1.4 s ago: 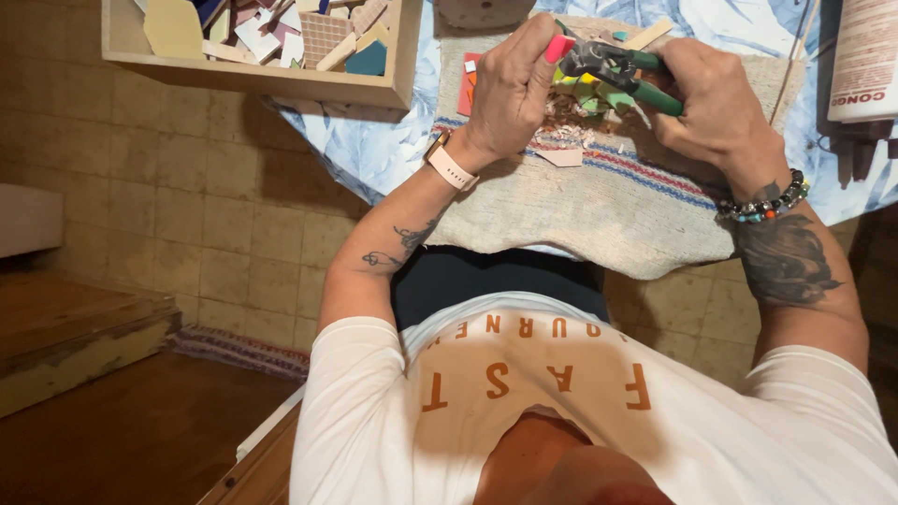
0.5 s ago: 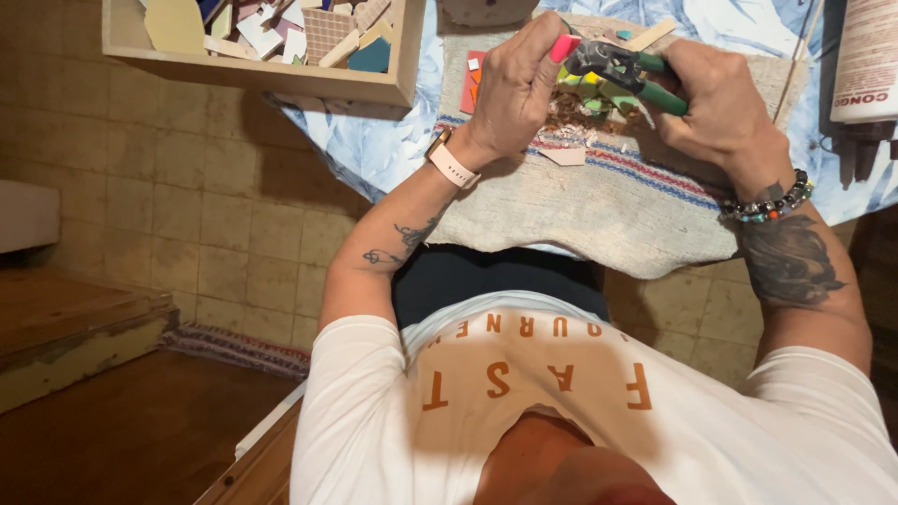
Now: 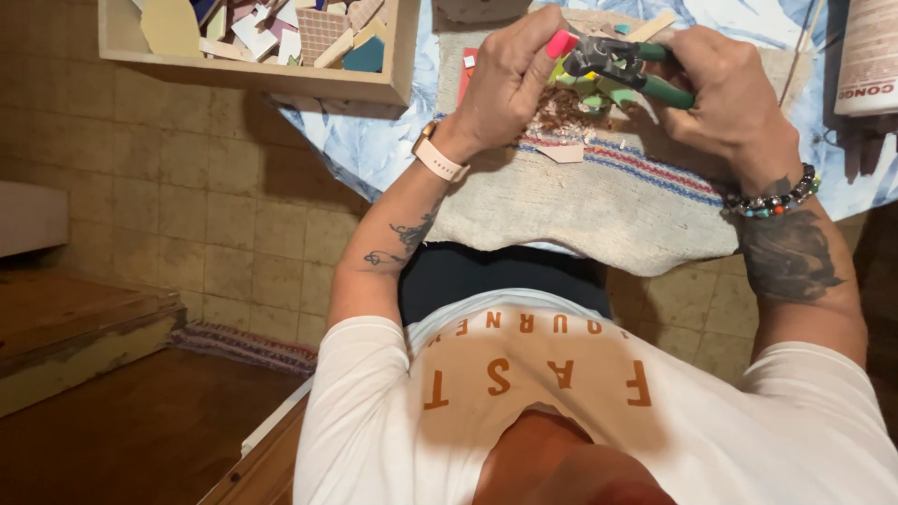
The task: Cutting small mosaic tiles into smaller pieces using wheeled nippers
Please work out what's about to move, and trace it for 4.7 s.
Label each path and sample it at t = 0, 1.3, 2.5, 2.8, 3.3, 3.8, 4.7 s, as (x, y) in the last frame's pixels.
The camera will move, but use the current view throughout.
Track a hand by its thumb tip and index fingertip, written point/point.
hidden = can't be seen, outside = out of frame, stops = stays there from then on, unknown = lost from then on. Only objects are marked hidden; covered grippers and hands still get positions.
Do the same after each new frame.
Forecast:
tiny red tile piece: (574, 39) (584, 55) (586, 41) (578, 45) (576, 54) (575, 58) (577, 47)
left hand: (556, 44)/(553, 65) (573, 54)/(554, 74) (573, 44)/(567, 65) (568, 45)/(563, 68) (565, 50)/(552, 68) (567, 55)/(548, 73) (567, 45)/(564, 62)
right hand: (651, 90)/(657, 65) (669, 99)/(673, 87) (664, 102)/(668, 78) (660, 97)/(670, 83) (663, 109)/(653, 53) (665, 106)/(673, 86) (664, 99)/(665, 82)

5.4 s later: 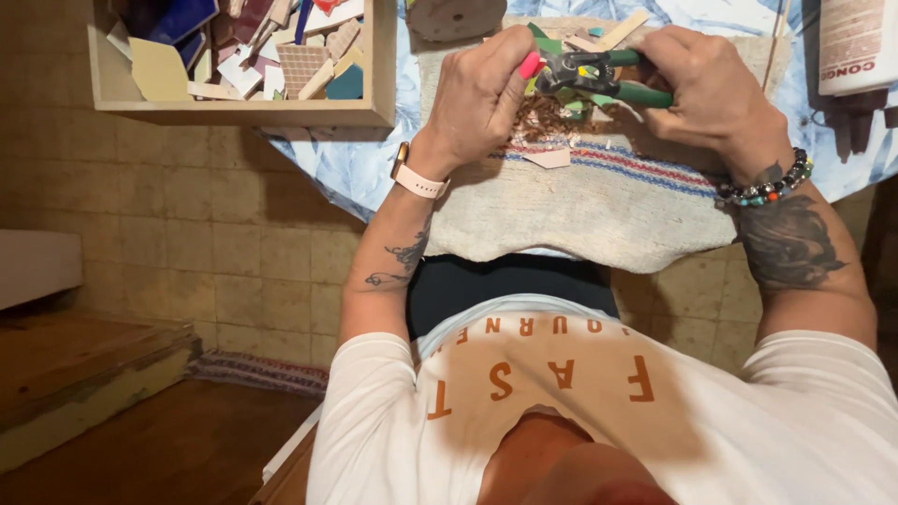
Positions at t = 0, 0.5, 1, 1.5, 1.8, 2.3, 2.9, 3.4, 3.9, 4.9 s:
right hand: (646, 101)/(634, 57) (641, 92)/(645, 80) (643, 91)/(656, 81) (645, 100)/(637, 70) (641, 96)/(652, 81) (640, 99)/(631, 66) (643, 103)/(626, 57) (643, 96)/(644, 83) (643, 100)/(635, 77) (631, 93)/(641, 87)

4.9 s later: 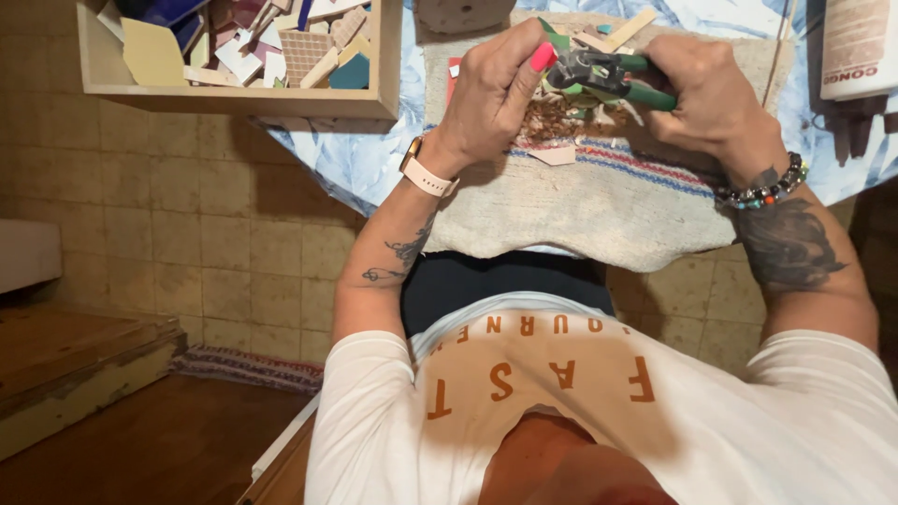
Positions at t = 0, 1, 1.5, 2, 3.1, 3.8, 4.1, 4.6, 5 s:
right hand: (639, 90)/(648, 85) (655, 97)/(647, 74) (650, 92)/(648, 76) (653, 97)/(647, 72) (650, 99)/(647, 67) (646, 89)/(651, 78) (637, 86)/(653, 78) (658, 102)/(639, 40) (656, 101)/(649, 64)

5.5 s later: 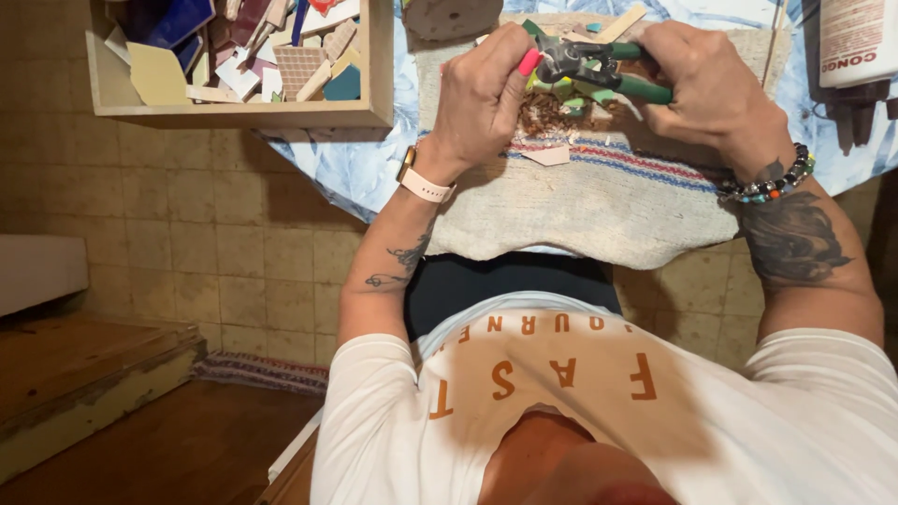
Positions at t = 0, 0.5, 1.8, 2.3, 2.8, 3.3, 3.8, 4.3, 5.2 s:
green-handled tile nippers: (600, 66) (601, 65) (665, 63) (645, 91) (611, 129) (617, 83) (596, 57) (594, 62) (595, 65)
tiny red tile piece: (542, 56) (536, 56) (572, 70) (561, 54) hidden hidden hidden hidden hidden
left hand: (528, 57)/(527, 74) (525, 59)/(525, 77) (564, 81)/(560, 107) (548, 64)/(553, 88) (541, 54)/(546, 73) (520, 49)/(526, 77) (512, 50)/(510, 72) stops
right hand: (639, 90)/(635, 63) (642, 89)/(626, 51) (603, 92)/(611, 83) (602, 115)/(605, 108) (610, 147)/(584, 114) (615, 120)/(592, 76) (630, 88)/(614, 49) (638, 96)/(613, 58) (644, 102)/(621, 64)

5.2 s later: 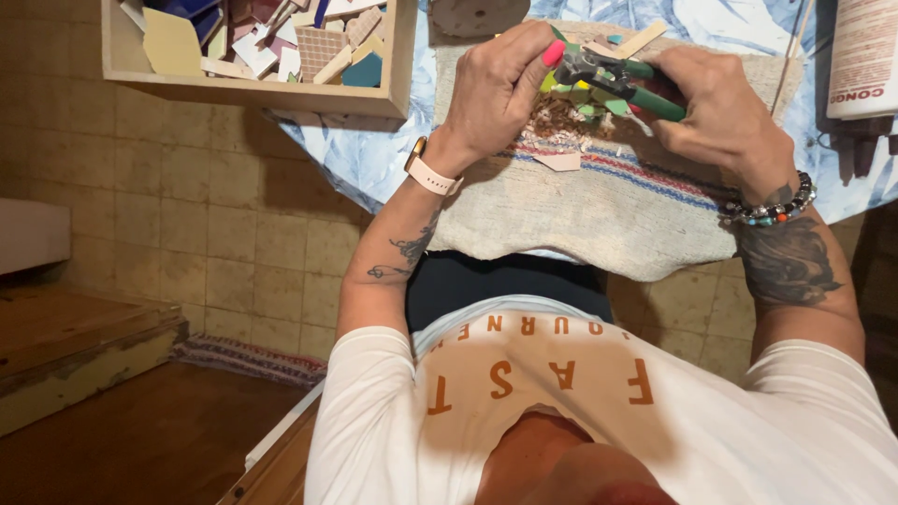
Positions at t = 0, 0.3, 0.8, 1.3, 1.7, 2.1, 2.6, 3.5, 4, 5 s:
green-handled tile nippers: (617, 76) (618, 77) (621, 79) (623, 84) (604, 138) (609, 159) stops
left hand: (555, 52)/(544, 71) (555, 51)/(545, 70) (552, 52)/(541, 72) (552, 45)/(547, 69) (555, 38)/(540, 75) (580, 55)/(575, 90) (563, 39)/(583, 63) (574, 58)/(592, 54) (580, 58)/(593, 58) (584, 72)/(595, 65)
right hand: (662, 116)/(644, 77) (658, 113)/(649, 84) (647, 104)/(652, 94) (639, 114)/(639, 55) (609, 188)/(648, 95) (612, 128)/(634, 63) (573, 75)/(581, 39) outside outside outside

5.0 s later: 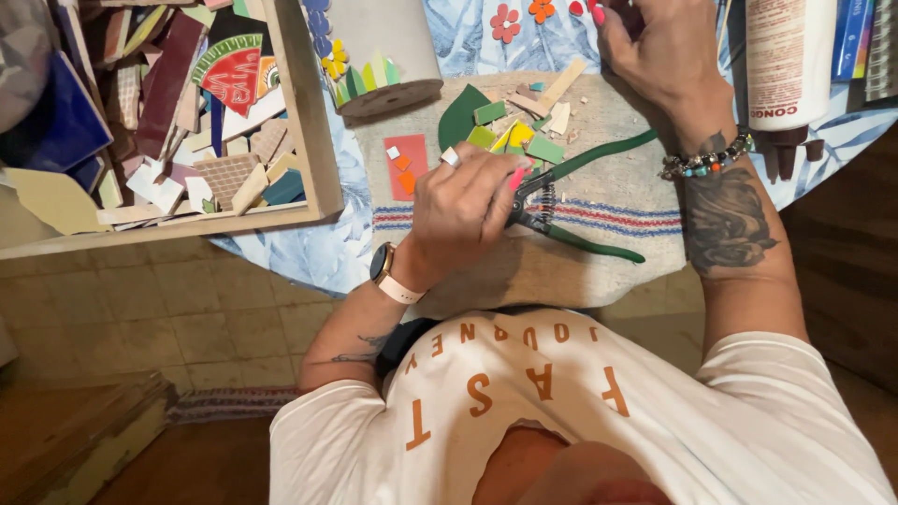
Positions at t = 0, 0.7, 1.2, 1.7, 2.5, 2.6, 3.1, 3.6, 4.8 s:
green-handled tile nippers: (557, 199) (557, 199) (557, 199) (550, 190) (695, 162) (662, 171) (628, 172) (629, 157) (575, 173)
red tile shard with pale back: (514, 237) (514, 237) (514, 237) (514, 237) (514, 237) (514, 237) (517, 234) (494, 238) (489, 249)
left hand: (511, 177)/(520, 163) (512, 181)/(517, 166) (522, 184)/(522, 171) (395, 255)/(401, 235) (425, 258)/(432, 240) (460, 258)/(467, 244) (502, 235)/(501, 234) (496, 246)/(504, 231) (496, 253)/(503, 248)
right hand: (604, 10)/(613, 5) (603, 7)/outside outside/(625, 0) (566, 250)/(603, 225) (741, 256)/(732, 239) (717, 259)/(715, 248) (649, 245)/(654, 223) (619, 207)/(614, 186) (639, 209)/(622, 163)

